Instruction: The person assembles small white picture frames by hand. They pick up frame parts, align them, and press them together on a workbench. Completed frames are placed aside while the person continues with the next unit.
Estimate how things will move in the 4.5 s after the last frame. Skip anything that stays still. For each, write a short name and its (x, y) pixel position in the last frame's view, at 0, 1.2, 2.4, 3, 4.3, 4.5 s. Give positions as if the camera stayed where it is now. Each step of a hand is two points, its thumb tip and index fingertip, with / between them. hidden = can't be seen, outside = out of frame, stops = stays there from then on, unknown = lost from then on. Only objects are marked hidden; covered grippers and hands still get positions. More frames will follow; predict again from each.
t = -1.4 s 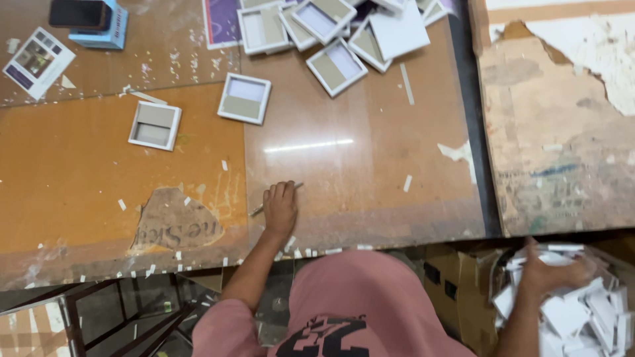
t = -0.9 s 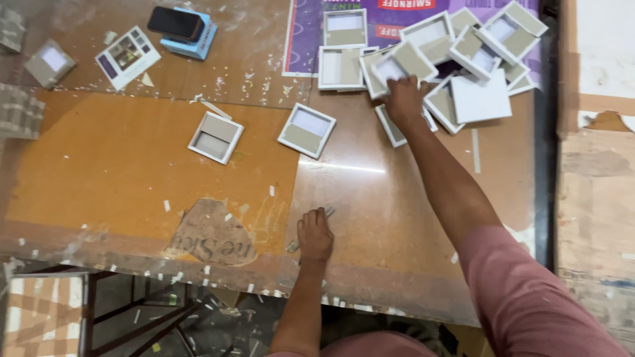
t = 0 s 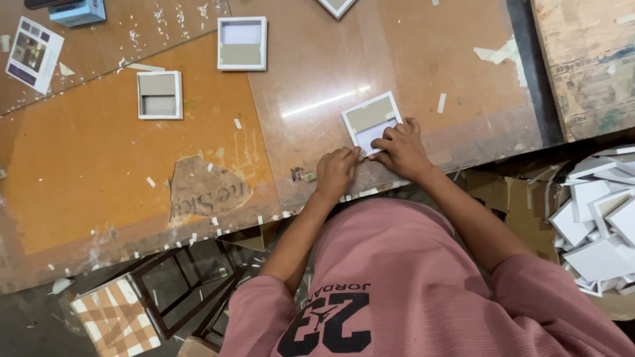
flat metal smoothing tool: (335, 168) (341, 165) (316, 167) (314, 186) (311, 129) (325, 145)
small white square frame: (374, 124) (373, 135) (362, 147) (366, 143) (369, 149) (345, 127)
left hand: (354, 156)/(359, 146) (353, 162)/(357, 150) (334, 163)/(335, 155) (326, 182)/(327, 176) (316, 122)/(318, 100) (334, 140)/(338, 121)
right hand: (372, 156)/(375, 146) (402, 149)/(384, 143) (370, 153)/(359, 150) (371, 169)/(355, 152) (369, 141)/(356, 135) (361, 156)/(354, 145)

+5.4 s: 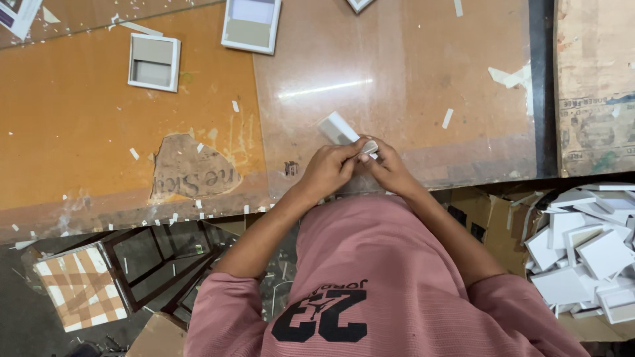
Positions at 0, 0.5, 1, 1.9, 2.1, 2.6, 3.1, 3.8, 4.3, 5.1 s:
flat metal smoothing tool: (350, 159) (341, 163) (321, 135) (304, 112) (342, 160) (365, 165) (341, 158) (346, 161) (314, 138) (366, 164)
small white square frame: (345, 137) (351, 137) (351, 142) (348, 128) (353, 123) (342, 140) (341, 142) (341, 143) (346, 152) (352, 143)
left hand: (351, 160)/(364, 142) (344, 165)/(356, 150) (324, 129)/(335, 104) (312, 114)/(319, 91) (350, 154)/(361, 134) (364, 165)/(372, 139) (339, 157)/(341, 128) (346, 168)/(351, 138) (327, 132)/(325, 145) (374, 158)/(370, 147)
right hand: (363, 160)/(358, 145) (359, 168)/(351, 141) (354, 166)/(345, 145) (364, 156)/(357, 145) (368, 150)/(362, 134) (359, 158)/(359, 147) (361, 158)/(356, 148) (359, 161)/(358, 154) (359, 157)/(349, 147) (359, 160)/(351, 138)

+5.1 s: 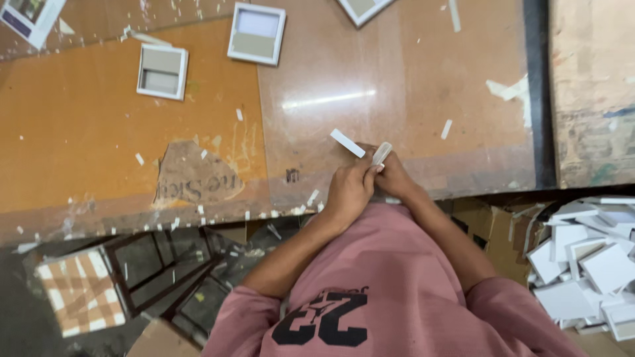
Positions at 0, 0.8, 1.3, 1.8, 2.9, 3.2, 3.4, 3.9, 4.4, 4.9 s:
flat metal smoothing tool: (369, 169) (315, 135) (355, 169) (312, 119) (354, 167) (331, 152) (310, 122) (326, 127) (346, 108) (351, 108)
small white square frame: (355, 149) (362, 147) (352, 140) (361, 149) (344, 141) (352, 154) (348, 150) (371, 125) (370, 128) (371, 132)
left hand: (377, 163)/(373, 153) (326, 137)/(323, 118) (372, 167)/(369, 146) (333, 124)/(328, 98) (374, 171)/(362, 136) (343, 140)/(343, 124) (323, 121)/(322, 105) (340, 130)/(350, 122) (359, 115)/(368, 109) (360, 111)/(364, 107)
right hand: (362, 165)/(354, 144) (363, 161)/(359, 143) (369, 192)/(368, 140) (365, 166)/(359, 152) (365, 175)/(362, 167) (372, 172)/(356, 159) (369, 174)/(356, 158) (367, 165)/(412, 114) (364, 161)/(398, 117) (366, 164)/(400, 113)

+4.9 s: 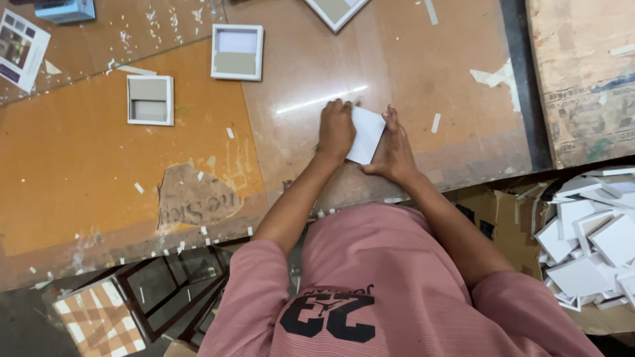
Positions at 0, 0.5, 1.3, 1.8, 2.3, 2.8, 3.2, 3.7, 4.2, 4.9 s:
flat metal smoothing tool: (337, 114) (329, 169) (297, 182) (289, 191) (324, 144) (341, 170) (323, 145) (338, 173) (306, 135) (282, 132)
small white square frame: hidden hidden outside (307, 13) (359, 147) (357, 148) (353, 149) (344, 139) (344, 154) (345, 145)
left hand: (347, 116)/(350, 111) (336, 179)/(345, 170) (312, 186)/(313, 175) (301, 181)/(298, 172) (334, 137)/(340, 123) (353, 165)/(357, 147) (327, 135)/(333, 124) (343, 171)/(354, 154) (316, 126)/(315, 114) (292, 127)/(296, 121)
right hand: (361, 167)/(387, 112) (371, 173)/(386, 125) (397, 82)/(423, 47) (302, 48)/(318, 23) (366, 142)/(356, 143) (362, 128)/(353, 140) (357, 127)/(347, 143) (348, 172)/(348, 160) (346, 173)/(345, 162) (348, 180)/(344, 172)

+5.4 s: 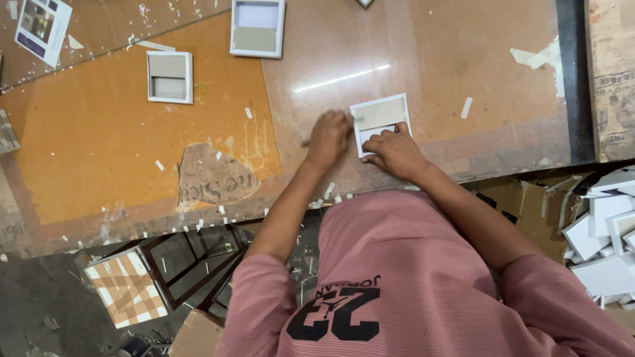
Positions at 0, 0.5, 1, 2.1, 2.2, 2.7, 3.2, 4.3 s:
flat metal smoothing tool: (331, 130) (315, 124) (339, 167) (330, 153) (327, 158) (330, 162) (333, 154) (331, 163)
small white square frame: (382, 126) (379, 138) (384, 131) (377, 139) stops
left hand: (345, 130)/(351, 122) (332, 111)/(336, 102) (350, 167)/(361, 158) (341, 154)/(350, 144) (340, 156)/(349, 145) (341, 163)/(351, 151) (344, 155)/(352, 146) (343, 158)/(346, 155)
right hand: (365, 161)/(368, 152) (390, 172)/(397, 163) (407, 154)/(396, 150) (368, 169)/(365, 140) stops

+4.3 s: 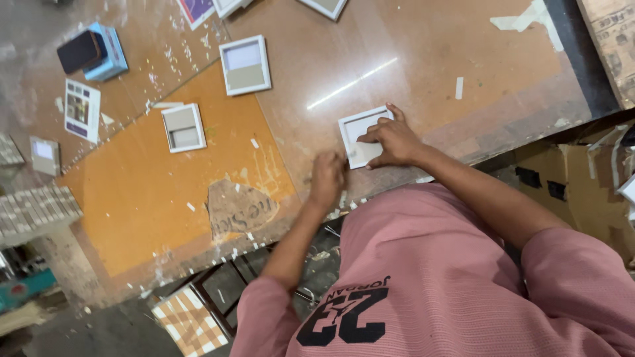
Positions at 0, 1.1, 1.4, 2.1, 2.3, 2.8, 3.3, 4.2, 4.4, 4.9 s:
flat metal smoothing tool: (330, 169) (344, 191) (317, 182) (346, 133) (348, 142) (348, 133) (335, 185) (324, 211) (318, 210) (320, 150)
small white square frame: (368, 137) (370, 136) (371, 137) (376, 132) (365, 122) (369, 140) (390, 122) hidden hidden hidden
small white square frame: (245, 65) (245, 65) (245, 65) (245, 65) (245, 65) (245, 65) (245, 65) (246, 86) (261, 86) (363, 115)
left hand: (341, 162)/(343, 157) (352, 184)/(355, 187) (327, 179)/(329, 170) (360, 119)/(363, 107) (365, 142)/(369, 129) (362, 122)/(365, 115) (352, 191)/(360, 181) (339, 201)/(331, 192) (331, 199)/(322, 191) (326, 143)/(326, 131)
right hand: (371, 170)/(360, 143) (373, 172)/(364, 144) (374, 168)/(369, 138) (392, 165)/(379, 103) (383, 157)/(371, 91) (390, 160)/(370, 90) (416, 151)/(399, 95) (275, 96)/(257, 65) (287, 119)/(275, 105) (366, 154)/(344, 118)

